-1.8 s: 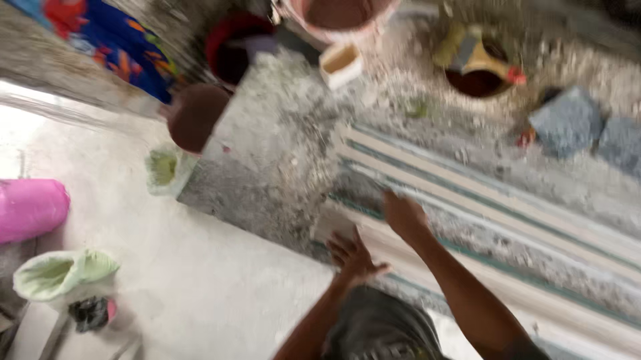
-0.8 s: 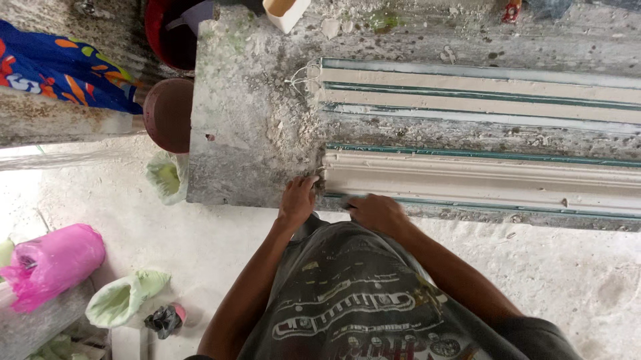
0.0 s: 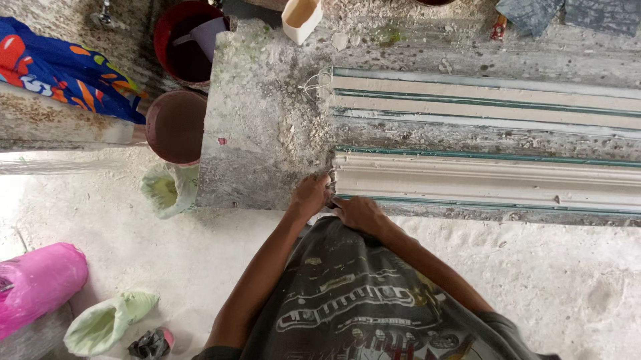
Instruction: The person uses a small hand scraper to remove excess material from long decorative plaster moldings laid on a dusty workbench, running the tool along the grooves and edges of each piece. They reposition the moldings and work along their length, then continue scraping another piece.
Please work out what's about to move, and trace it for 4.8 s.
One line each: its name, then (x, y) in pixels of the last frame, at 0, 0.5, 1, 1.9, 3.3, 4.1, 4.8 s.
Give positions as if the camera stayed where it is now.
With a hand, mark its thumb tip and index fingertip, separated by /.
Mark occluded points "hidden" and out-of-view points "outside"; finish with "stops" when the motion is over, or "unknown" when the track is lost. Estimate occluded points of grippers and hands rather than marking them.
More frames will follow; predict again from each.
small hand scraper with dark handle: (335, 203) (356, 196) (341, 201) (337, 229) (330, 257) (347, 252) (337, 214)
left hand: (329, 190)/(327, 178) (324, 186)/(327, 181) (317, 192)/(323, 179) (323, 212)/(343, 193) (342, 210)/(332, 200) (322, 202)/(328, 183) (335, 200)/(339, 191)
right hand: (350, 212)/(353, 205) (365, 206)/(364, 197) (357, 215)/(351, 202) (331, 241)/(335, 233) (323, 262)/(320, 258) (346, 252)/(344, 247) (337, 221)/(332, 227)

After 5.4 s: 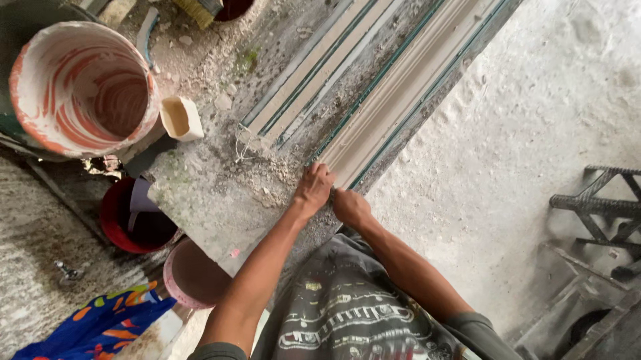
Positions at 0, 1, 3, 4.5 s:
small hand scraper with dark handle: (334, 190) (328, 186) hidden (339, 167)
left hand: (328, 179)/(331, 180) (334, 166)/(344, 155) (320, 183)/(317, 183) (360, 186)/(355, 185)
right hand: (338, 202)/(338, 200) (329, 191)/(333, 189) (349, 214)/(352, 208) (344, 176)/(350, 174)

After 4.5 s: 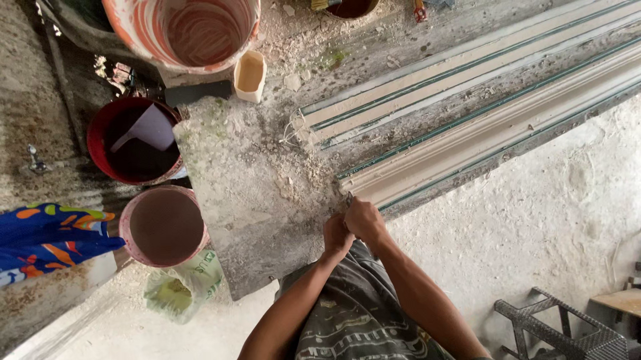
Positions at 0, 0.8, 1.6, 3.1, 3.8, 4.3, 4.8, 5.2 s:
small hand scraper with dark handle: (350, 199) (343, 211) hidden (331, 238) (319, 193) (317, 213) (309, 231) (288, 179)
left hand: (359, 224)/(356, 221) (340, 206)/(338, 202) (337, 213)/(330, 196) (311, 194)/(317, 190) (305, 186)/(314, 166) (281, 180)/(283, 165) (271, 189)/(267, 175) (259, 204)/(255, 207)
right hand: (351, 208)/(355, 209) (348, 220)/(352, 220) (339, 222)/(341, 223) (333, 261)/(330, 232) (320, 208)/(320, 190) (320, 228)/(320, 205) (306, 241)/(306, 221) (300, 201)/(290, 177)

